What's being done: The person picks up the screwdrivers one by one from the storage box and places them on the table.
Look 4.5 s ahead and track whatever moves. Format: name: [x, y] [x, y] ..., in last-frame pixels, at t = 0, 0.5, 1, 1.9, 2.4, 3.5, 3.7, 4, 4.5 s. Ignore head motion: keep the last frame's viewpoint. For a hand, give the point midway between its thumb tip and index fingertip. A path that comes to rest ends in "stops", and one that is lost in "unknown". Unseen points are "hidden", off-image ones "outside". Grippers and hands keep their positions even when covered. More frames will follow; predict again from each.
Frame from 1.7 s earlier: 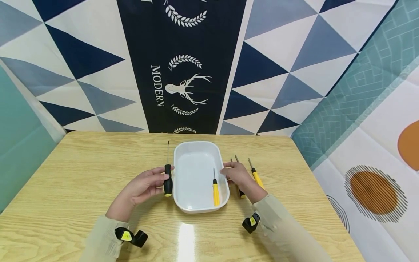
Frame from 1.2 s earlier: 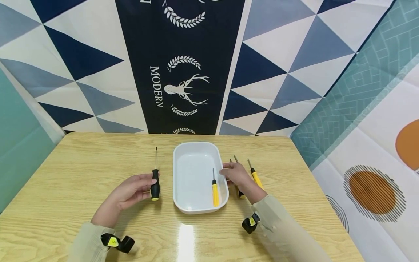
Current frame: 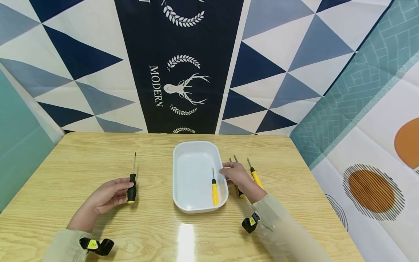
black screwdriver with yellow accents: [133, 181] [125, 183] [120, 184] [119, 188] stops
left hand: [137, 181] [131, 183] [127, 185] [126, 186] [125, 188] [123, 188] [122, 186] [122, 183] [125, 179]

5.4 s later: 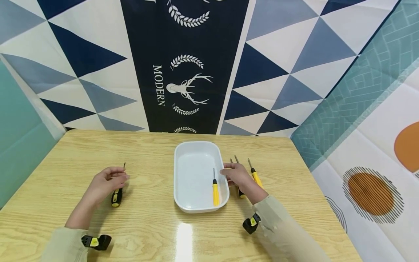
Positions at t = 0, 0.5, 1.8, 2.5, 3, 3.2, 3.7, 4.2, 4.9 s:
left hand: [133, 172] [142, 171] [172, 165] [188, 166] [200, 169] [205, 170] [212, 174] [219, 180] [224, 185]

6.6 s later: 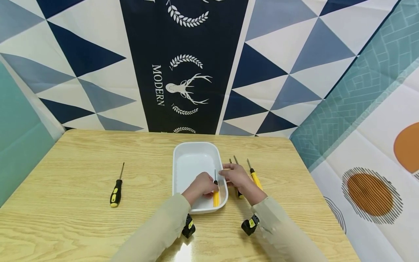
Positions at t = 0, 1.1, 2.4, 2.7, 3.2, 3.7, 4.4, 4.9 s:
yellow-handled screwdriver: [216, 188] [215, 187] [209, 175] [208, 175] [203, 174] [197, 172] [184, 168] [176, 168]
left hand: [221, 187] [222, 189] [217, 172] [216, 173] [211, 172] [205, 170] [192, 167] [184, 165]

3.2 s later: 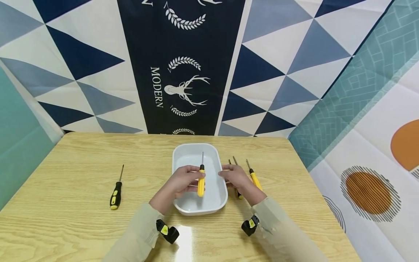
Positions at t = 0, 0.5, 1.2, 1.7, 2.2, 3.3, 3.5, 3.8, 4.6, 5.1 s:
yellow-handled screwdriver: [202, 175] [196, 173] [183, 169] [175, 169] [167, 170] [153, 176] [151, 176] [148, 177] stops
left hand: [210, 172] [204, 171] [191, 167] [183, 166] [174, 167] [160, 172] [158, 173] [155, 173] [154, 176] [155, 176]

